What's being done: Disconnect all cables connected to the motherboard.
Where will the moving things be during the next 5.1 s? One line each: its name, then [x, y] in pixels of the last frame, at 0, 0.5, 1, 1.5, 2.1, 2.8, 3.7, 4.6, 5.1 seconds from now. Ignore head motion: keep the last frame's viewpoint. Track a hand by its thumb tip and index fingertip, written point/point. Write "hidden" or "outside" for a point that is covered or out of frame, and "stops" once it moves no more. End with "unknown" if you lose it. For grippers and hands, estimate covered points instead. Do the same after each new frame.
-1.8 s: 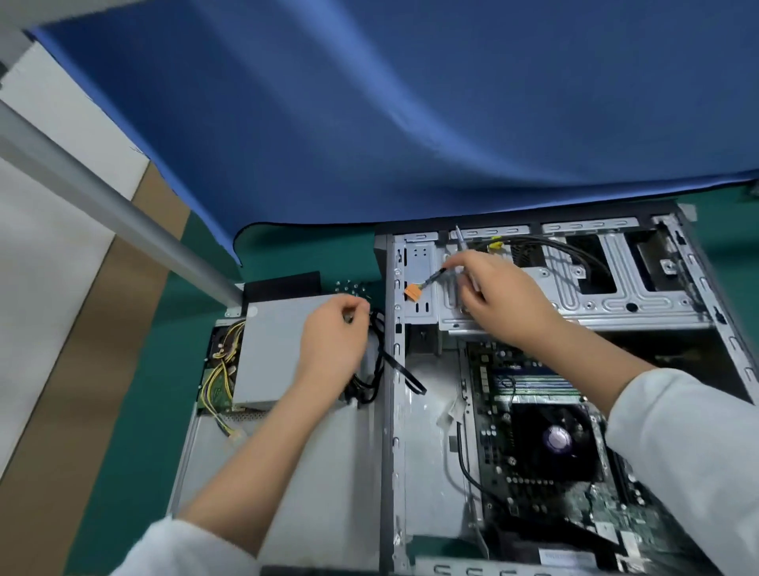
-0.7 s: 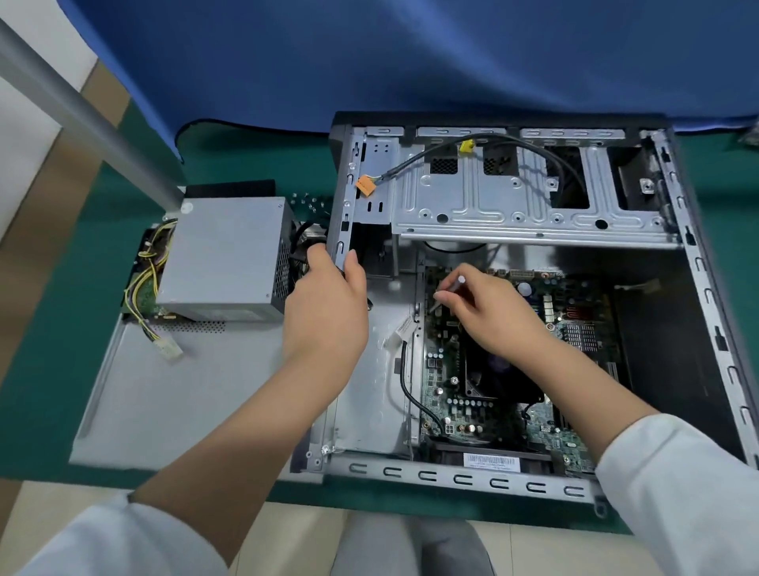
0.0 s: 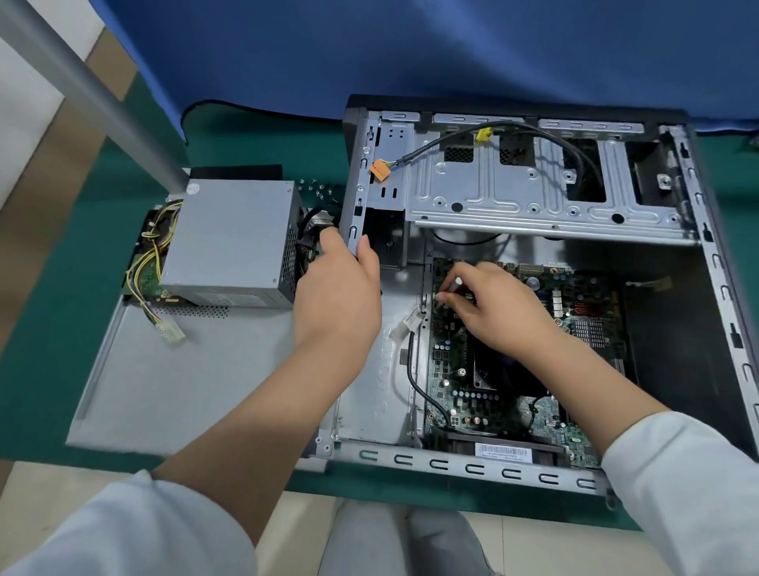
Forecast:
left hand: [357, 235]/[339, 249] [358, 235]/[338, 248] [358, 237]/[338, 248] [361, 237]/[338, 240] [360, 236]/[336, 232] [360, 235]/[338, 238] [360, 235]/[338, 240] [358, 236]/[337, 240] [359, 234]/[339, 233]
right hand: [436, 292]/[444, 287] [442, 299]/[438, 299] [436, 287]/[442, 288] [437, 284]/[437, 275] [438, 286]/[436, 275] [441, 290]/[431, 271] [442, 279]/[449, 281] stops

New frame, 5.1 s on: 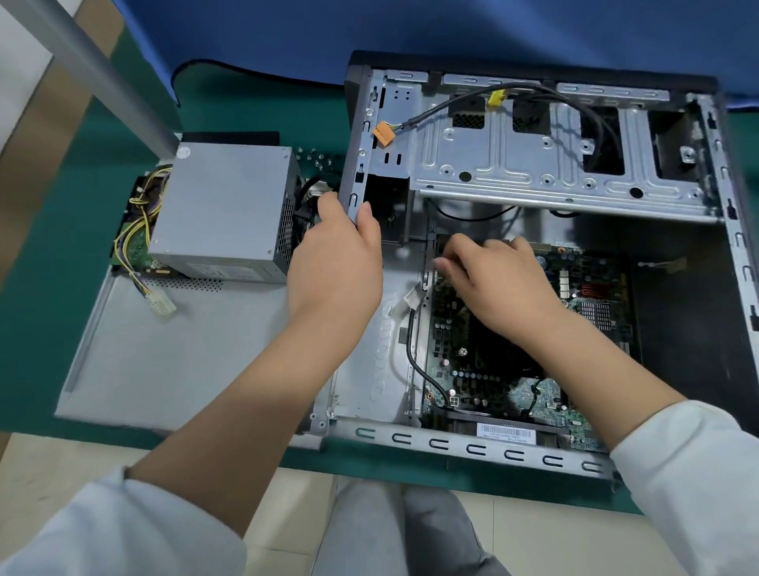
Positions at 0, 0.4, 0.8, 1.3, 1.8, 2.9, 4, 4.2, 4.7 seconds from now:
slim silver screwdriver: [446, 268] [450, 268] [521, 246] [517, 163] [384, 111] [458, 105] [590, 181] [622, 242] [606, 286]
small silver screw: hidden hidden [467, 259] [421, 181] [305, 133] hidden hidden hidden hidden
left hand: [360, 202]/[338, 202] [363, 200]/[315, 174] [387, 223]/[388, 177] [416, 204]/[426, 179] [318, 150]/[327, 117] [314, 165]/[297, 154] [352, 222]/[363, 249] [346, 214]/[353, 250] [337, 220]/[332, 248]
right hand: [438, 258]/[449, 260] [454, 251]/[450, 250] [528, 211]/[523, 224] [546, 110]/[535, 118] [403, 66]/[389, 69] [484, 77]/[459, 101] [599, 170]/[584, 173] [637, 226]/[616, 231] [612, 270]/[604, 286]

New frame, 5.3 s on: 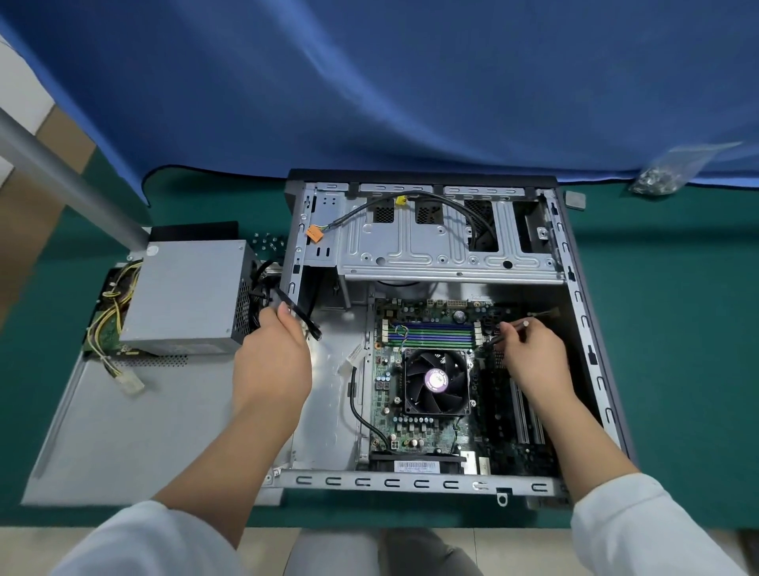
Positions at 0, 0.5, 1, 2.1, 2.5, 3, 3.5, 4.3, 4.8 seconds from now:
slim silver screwdriver: [503, 334] [489, 343] [488, 347] [490, 343] [490, 345] [494, 339] stops
right hand: [503, 321]/[502, 332] [505, 346]/[495, 338] [511, 345]/[492, 336] [492, 323]/[499, 321] [495, 319]/[500, 321] [496, 321]/[497, 321] [499, 329]/[496, 319] [498, 320]/[500, 323] [500, 328]/[496, 326]

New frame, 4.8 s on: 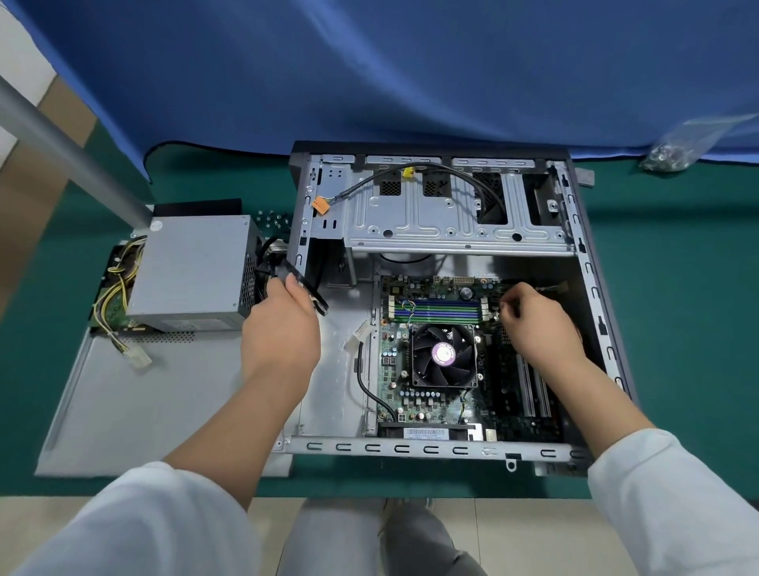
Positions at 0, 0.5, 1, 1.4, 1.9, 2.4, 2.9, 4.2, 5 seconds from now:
slim silver screwdriver: [500, 311] [517, 324] [505, 318] [462, 275] [347, 180] [365, 169] [367, 173] [404, 357] [424, 320]
small silver screw: hidden [491, 329] [449, 321] [408, 290] hidden hidden hidden hidden hidden
left hand: [284, 276]/[283, 297] [286, 281]/[279, 291] [443, 321]/[444, 298] [403, 285]/[409, 283] [284, 213]/[289, 208] [261, 219]/[248, 215] [252, 213]/[245, 211] [308, 285]/[284, 277] [367, 333]/[364, 344]
right hand: [507, 303]/[504, 301] [517, 309]/[514, 311] [509, 298]/[510, 304] [459, 252]/[460, 260] [351, 149]/[328, 177] [350, 185]/[354, 185] [352, 183]/[354, 185] [393, 350]/[398, 355] [423, 294]/[426, 313]

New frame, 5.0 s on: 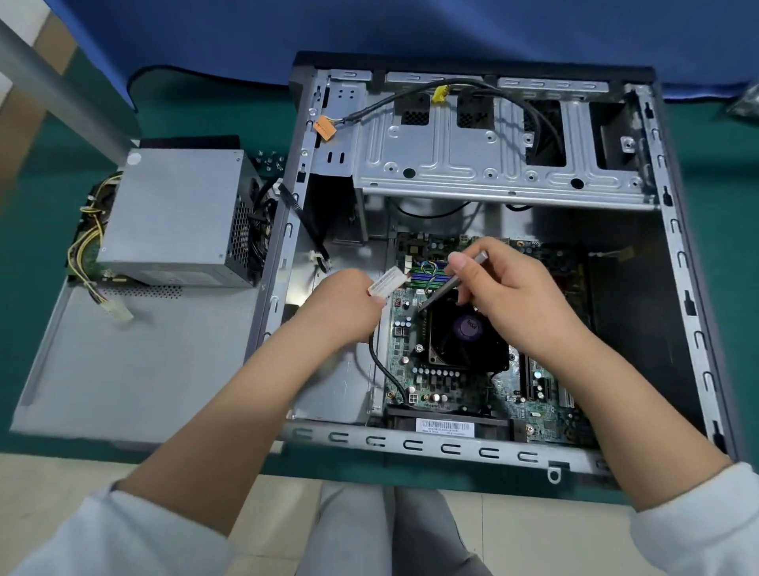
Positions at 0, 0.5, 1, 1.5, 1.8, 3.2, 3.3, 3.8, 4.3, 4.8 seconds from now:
slim silver screwdriver: [451, 284] [439, 309] [396, 368] [393, 372] [393, 371] hidden hidden hidden hidden hidden
black fan cable with white tag: [372, 347] [398, 345] [406, 330] [406, 330] [406, 328] [415, 312] [409, 320] [414, 309] [404, 327] [417, 302]
left hand: [378, 298]/[375, 310] [410, 300]/[412, 302] [418, 294]/[418, 292] [417, 294]/[418, 293] [418, 296]/[419, 294] [407, 293]/[417, 293] stops
right hand: [452, 251]/[453, 276] [428, 289]/[435, 305] [388, 371]/[384, 366] [386, 371]/[382, 369] [383, 374]/[392, 366] [381, 392]/[386, 382] [370, 384]/[391, 374] [419, 378]/[395, 384] [397, 373]/[396, 367] [403, 376]/[397, 382]

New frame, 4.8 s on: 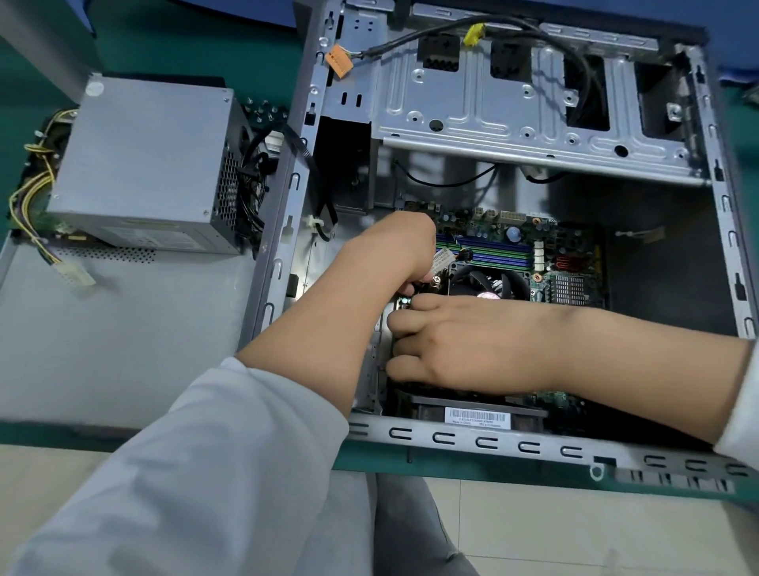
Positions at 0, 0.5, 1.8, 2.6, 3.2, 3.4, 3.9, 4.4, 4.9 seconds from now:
black fan cable with white tag: [426, 279] [438, 265] stops
right hand: [414, 358]/[409, 364] [406, 350]/[410, 348] [429, 360]/[397, 360] [391, 346]/[389, 338] [384, 341]/[390, 336] [391, 343]/[373, 337] [382, 335]/[374, 332] [382, 337]/[373, 328] [386, 336]/[374, 326]

